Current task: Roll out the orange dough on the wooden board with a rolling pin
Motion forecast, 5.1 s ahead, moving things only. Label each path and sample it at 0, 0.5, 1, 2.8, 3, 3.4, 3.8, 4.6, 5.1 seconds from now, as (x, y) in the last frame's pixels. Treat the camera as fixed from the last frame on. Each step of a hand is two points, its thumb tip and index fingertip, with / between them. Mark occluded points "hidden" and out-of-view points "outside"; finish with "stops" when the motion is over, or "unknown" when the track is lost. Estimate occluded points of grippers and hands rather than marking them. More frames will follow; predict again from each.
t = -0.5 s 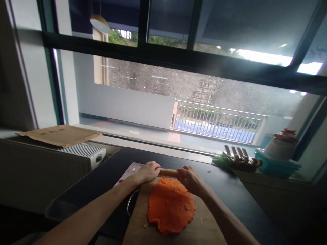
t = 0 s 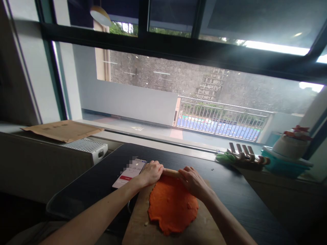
wooden rolling pin: (171, 173) (170, 168) (176, 181) (176, 177) (178, 181) (180, 185) (179, 191) (171, 216) (171, 203)
left hand: (162, 167)/(162, 172) (165, 157)/(163, 163) (170, 171)/(167, 174) (174, 166)/(168, 166) (174, 173)/(169, 167) (176, 181)/(170, 170) (170, 185)/(169, 176) (165, 198)/(164, 187) (168, 185)/(166, 173)
right hand: (181, 177)/(179, 178) (180, 173)/(177, 171) (187, 171)/(185, 175) unknown

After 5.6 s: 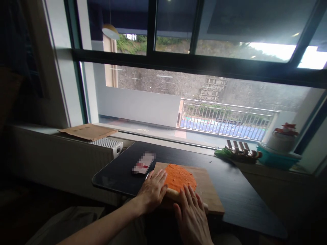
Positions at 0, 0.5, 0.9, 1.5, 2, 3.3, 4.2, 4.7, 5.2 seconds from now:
wooden rolling pin: (175, 195) (177, 177) (177, 185) (177, 174) (177, 176) (173, 191) (172, 188) (180, 170) (179, 175)
left hand: (167, 185)/(169, 174) (173, 163)/(171, 158) (173, 179)/(173, 170) (175, 163)/(171, 157) (175, 167)/(173, 161) (173, 169)/(171, 163) (167, 164)/(170, 165) (173, 160)/(173, 159) (175, 162)/(172, 168)
right hand: (176, 204)/(179, 190) (182, 165)/(185, 162) (183, 179)/(184, 174) (181, 160)/(183, 161) (181, 165)/(182, 165) (181, 172)/(183, 169) (182, 178)/(179, 178) (191, 164)/(190, 172) (187, 167)/(188, 171)

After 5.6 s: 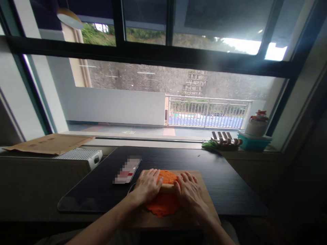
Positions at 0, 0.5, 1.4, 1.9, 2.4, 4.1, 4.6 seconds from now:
wooden rolling pin: (169, 189) (168, 175) (168, 175) (169, 184) (167, 175) (167, 174) (167, 183)
left hand: (161, 178)/(159, 171) (164, 163)/(159, 158) (160, 159)/(158, 158) (161, 177)/(161, 170) (159, 162)/(156, 160) (161, 160)/(156, 158) (160, 175)/(159, 170)
right hand: (177, 181)/(176, 178) (175, 162)/(176, 164) (174, 158)/(175, 161) (172, 174)/(172, 175) (168, 163)/(170, 168) (167, 159)/(169, 158) (168, 178)/(170, 171)

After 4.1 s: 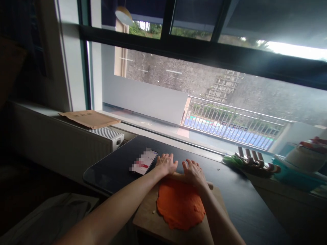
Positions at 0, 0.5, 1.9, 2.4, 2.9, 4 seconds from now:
wooden rolling pin: (181, 178) (181, 188) (181, 175) (181, 184) (181, 175) (181, 174)
left hand: (178, 161)/(173, 157) (176, 177)/(175, 171) unknown
right hand: (184, 162)/(186, 161) (184, 183)/(186, 176) (191, 165)/(191, 169) (192, 179)/(191, 180) (191, 164)/(192, 168) (190, 165)/(191, 168)

